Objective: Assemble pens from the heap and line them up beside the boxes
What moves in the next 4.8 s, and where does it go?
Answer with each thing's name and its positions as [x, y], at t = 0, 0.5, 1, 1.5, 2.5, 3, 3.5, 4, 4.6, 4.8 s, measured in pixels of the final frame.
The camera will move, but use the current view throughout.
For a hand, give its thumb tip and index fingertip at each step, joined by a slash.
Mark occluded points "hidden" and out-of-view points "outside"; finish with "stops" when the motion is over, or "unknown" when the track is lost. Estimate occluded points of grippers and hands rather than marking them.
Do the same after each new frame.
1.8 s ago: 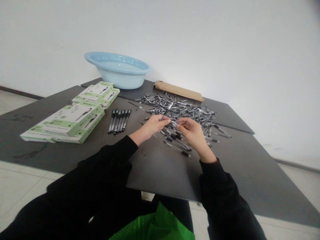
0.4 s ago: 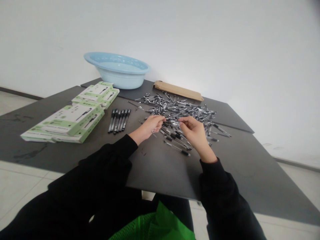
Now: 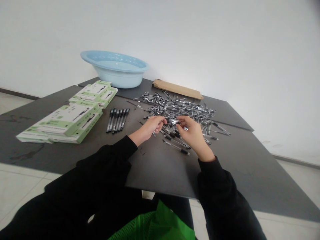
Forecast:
black capped pen: [160, 125] [158, 121] [158, 119] [162, 111] [162, 118] [114, 110] [104, 117] stops
left hand: [165, 119]/[165, 124] [160, 114]/[160, 118] [162, 113]/[162, 119] [165, 113]/[165, 118] [166, 117]/[165, 121] [117, 110]/[115, 116] [107, 116]/[105, 116] [110, 117]/[108, 118] [111, 116]/[107, 115] [113, 115]/[109, 115]
right hand: [178, 126]/[175, 121] [164, 135]/[160, 134] [164, 136]/[161, 136] [171, 127]/[169, 126] [187, 116]/[186, 115] [174, 125]/[172, 124] [174, 127]/[172, 125] stops

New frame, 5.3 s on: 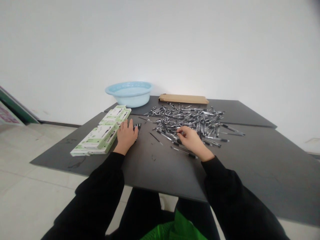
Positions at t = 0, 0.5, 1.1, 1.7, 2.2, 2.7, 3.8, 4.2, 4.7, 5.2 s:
clear pen barrel with black grip: [184, 152] [184, 152] hidden hidden hidden hidden [182, 152] [181, 154] [168, 149] [150, 147]
left hand: [136, 128]/[131, 121] [139, 131]/[137, 126] [140, 132]/[138, 126] [140, 132]/[138, 126] [141, 132]/[139, 125] [141, 132]/[139, 125] [141, 132]/[138, 125] [142, 131]/[138, 125] [165, 146]/[165, 143] [150, 147]/[153, 152]
right hand: [180, 134]/[176, 134] [180, 135]/[176, 134] [171, 135]/[167, 133] [166, 138]/[165, 139] [166, 139]/[166, 141] [159, 135]/[159, 137] [189, 154]/[188, 156] [188, 155]/[188, 158] [172, 149]/[171, 152] [156, 140]/[155, 137]

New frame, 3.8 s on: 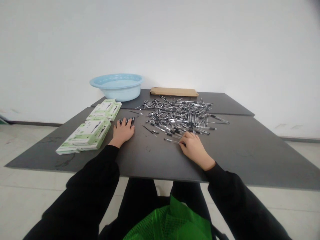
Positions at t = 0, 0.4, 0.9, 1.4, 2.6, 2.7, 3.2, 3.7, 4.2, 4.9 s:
clear pen barrel with black grip: [175, 142] [174, 144] [162, 139] [144, 139] [135, 135] [136, 135] [157, 141] stops
thin pen ink refill: [150, 131] [150, 131] [150, 131] [150, 131] [144, 121] [147, 119] [167, 121] stops
left hand: [133, 126]/[130, 119] [134, 125]/[130, 119] [159, 137]/[159, 134] [144, 139]/[147, 143] [133, 139]/[138, 139] [135, 140]/[139, 138] [155, 146]/[160, 148] stops
right hand: [181, 143]/[180, 145] [180, 144]/[180, 147] [166, 139]/[165, 142] [150, 132]/[149, 129] [144, 121]/[145, 121] [147, 117]/[148, 118] [172, 109]/[172, 115] stops

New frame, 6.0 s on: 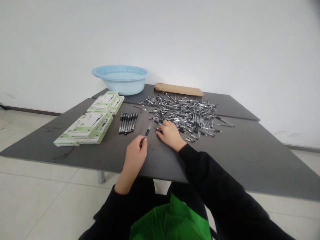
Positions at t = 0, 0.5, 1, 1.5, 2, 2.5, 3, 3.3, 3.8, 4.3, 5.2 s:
clear pen barrel with black grip: [146, 135] [147, 137] [146, 139] [159, 122] [167, 121] [168, 122] [168, 122] [168, 122] [168, 122] [168, 123] [173, 120]
small silver pen tip: hidden [168, 123] [168, 122] [180, 112] [180, 115] [179, 116] [179, 116] [179, 116] [178, 117] stops
left hand: [145, 140]/[147, 142] [146, 140]/[147, 141] [148, 141]/[147, 137] [165, 109]/[167, 113] [174, 116]/[175, 122] [175, 118]/[172, 124] [176, 121]/[171, 125] [176, 120]/[172, 124] [176, 122]/[171, 124] [176, 122]/[171, 124] [171, 118]/[178, 123]
right hand: [157, 132]/[159, 131] [168, 124]/[167, 125] [169, 123]/[167, 124] [180, 112]/[180, 113] [181, 114]/[180, 117] [179, 116]/[179, 118] [179, 116]/[179, 118] [179, 117]/[179, 118] [178, 118]/[178, 119] [179, 118]/[178, 119] [181, 120]/[176, 121]

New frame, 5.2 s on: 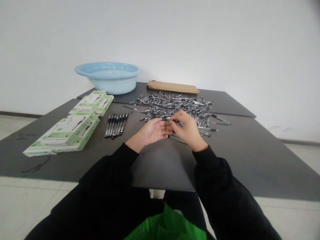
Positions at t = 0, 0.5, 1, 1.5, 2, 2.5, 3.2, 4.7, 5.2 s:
left hand: [163, 118]/[170, 124] [169, 124]/[168, 123] [171, 123]/[170, 122] [172, 124]/[170, 126] [173, 124]/[168, 129] [170, 122]/[169, 125] [166, 123]/[165, 131] [167, 129]/[164, 132] [167, 126]/[161, 130]
right hand: [173, 121]/[168, 122] [172, 121]/[169, 121] [172, 119]/[172, 113] [170, 121]/[168, 119] [172, 119]/[171, 117] [174, 117]/[173, 116] [168, 120]/[169, 121] [167, 127]/[167, 121] [166, 123]/[169, 121]

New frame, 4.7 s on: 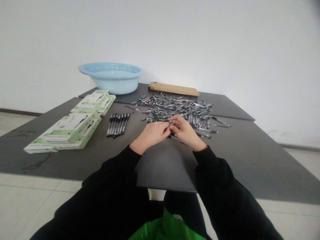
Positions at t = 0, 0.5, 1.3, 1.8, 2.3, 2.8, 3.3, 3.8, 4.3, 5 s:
left hand: [169, 129]/[166, 133] [170, 126]/[164, 130] [170, 125]/[166, 131] [169, 125]/[165, 131] [168, 123]/[164, 129] [173, 124]/[168, 130] [171, 122]/[169, 125] [172, 122]/[170, 123] stops
right hand: [170, 127]/[169, 122] [169, 123]/[172, 122] [170, 124]/[173, 126] [170, 123]/[173, 125] [170, 122]/[172, 124] [173, 118]/[173, 116] stops

